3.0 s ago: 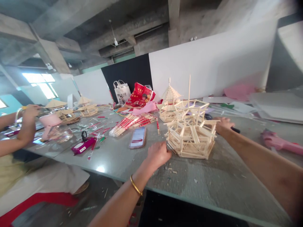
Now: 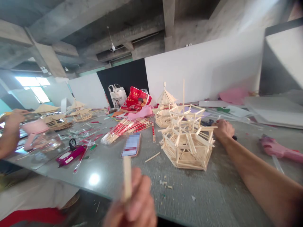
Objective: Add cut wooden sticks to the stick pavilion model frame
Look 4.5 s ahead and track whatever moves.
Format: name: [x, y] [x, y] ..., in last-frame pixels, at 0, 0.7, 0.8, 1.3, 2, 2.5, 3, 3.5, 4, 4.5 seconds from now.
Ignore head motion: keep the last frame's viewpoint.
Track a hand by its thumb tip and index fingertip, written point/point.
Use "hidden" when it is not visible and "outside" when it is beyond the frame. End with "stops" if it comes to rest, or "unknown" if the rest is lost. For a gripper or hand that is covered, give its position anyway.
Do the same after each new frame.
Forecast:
short wooden stick: [127, 178] [184, 152] [185, 152] [186, 151] [186, 145] stops
left hand: [129, 193]/[129, 198] [187, 156]/[185, 165] [186, 155]/[185, 163] [188, 154]/[186, 160] [187, 149]/[186, 153] stops

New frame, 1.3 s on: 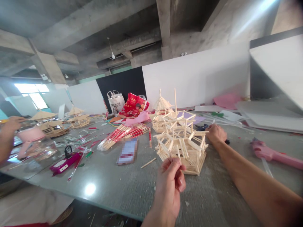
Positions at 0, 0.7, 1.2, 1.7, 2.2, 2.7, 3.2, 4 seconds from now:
short wooden stick: [179, 156] [179, 149] [180, 149] [180, 149] [180, 149] [180, 149] [180, 149] [180, 157]
left hand: [180, 158]/[179, 165] [180, 154]/[180, 158] [180, 152]/[180, 156] [180, 152]/[181, 157] [180, 153]/[181, 157] [180, 152]/[181, 157] [181, 153]/[180, 157] [183, 165]/[181, 165]

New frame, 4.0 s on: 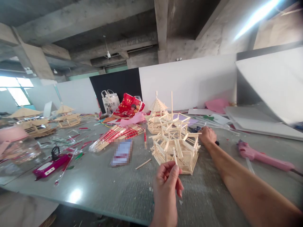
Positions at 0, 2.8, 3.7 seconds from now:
pink hot glue gun: [259, 157] [244, 183] hidden
short wooden stick: [175, 158] [184, 174] [183, 177]
left hand: [178, 165]/[176, 165] [181, 183]/[180, 187] [181, 184]/[181, 187]
right hand: [199, 130]/[203, 130] [241, 193]/[242, 204] unknown

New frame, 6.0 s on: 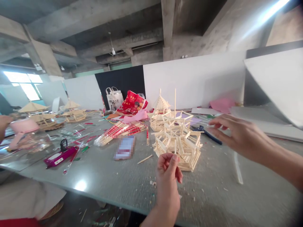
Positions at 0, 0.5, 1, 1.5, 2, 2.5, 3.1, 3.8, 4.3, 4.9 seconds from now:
left hand: [176, 154]/[175, 158] [177, 152]/[175, 157] [178, 151]/[176, 156] [178, 153]/[176, 156] [178, 153]/[176, 156] [178, 152]/[177, 155] [179, 151]/[178, 155] [175, 152]/[179, 155] [176, 153]/[180, 156] [176, 154]/[177, 153]
right hand: [209, 129]/[210, 126] [189, 146]/[187, 143] [187, 146]/[180, 140] [186, 147]/[180, 140] [184, 147]/[178, 139] [184, 147]/[177, 138] [184, 148]/[177, 139] [186, 149]/[178, 138] [181, 152]/[178, 139] [185, 155]/[182, 146]

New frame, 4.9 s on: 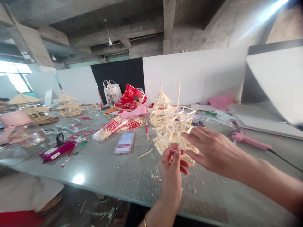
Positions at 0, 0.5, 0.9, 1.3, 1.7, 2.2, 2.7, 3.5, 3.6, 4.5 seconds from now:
left hand: [179, 149]/[180, 148] [181, 147]/[184, 155] [181, 147]/[182, 158] [181, 147]/[183, 157] [180, 147]/[183, 157] [180, 146]/[186, 154] [180, 147]/[186, 153] [179, 146]/[186, 154] [177, 148]/[183, 153] [149, 158]/[149, 160]
right hand: [188, 150]/[185, 142] [188, 171]/[183, 166] [187, 172]/[182, 164] [189, 173]/[183, 165] [190, 175]/[182, 165] [192, 175]/[187, 170] [192, 174]/[185, 163] [195, 175]/[189, 168] [197, 176]/[189, 167] [197, 183]/[200, 194]

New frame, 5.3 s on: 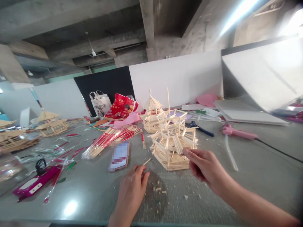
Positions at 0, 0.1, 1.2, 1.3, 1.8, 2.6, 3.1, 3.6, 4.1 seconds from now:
short wooden stick: [145, 164] [145, 164] [152, 170] [161, 170] [175, 163] [174, 154] [174, 149] stops
left hand: [145, 172]/[147, 172] [145, 172]/[147, 172] [151, 169]/[152, 180] [160, 171]/[163, 181] [174, 161]/[175, 171] [171, 156]/[174, 167] [176, 155]/[175, 163] [175, 155]/[175, 163] [175, 156]/[174, 165]
right hand: [183, 150]/[184, 161] [182, 150]/[187, 162] [216, 175]/[207, 174] [187, 193]/[187, 206] [175, 168]/[180, 184] [175, 159]/[182, 173] [177, 158]/[183, 168] stops

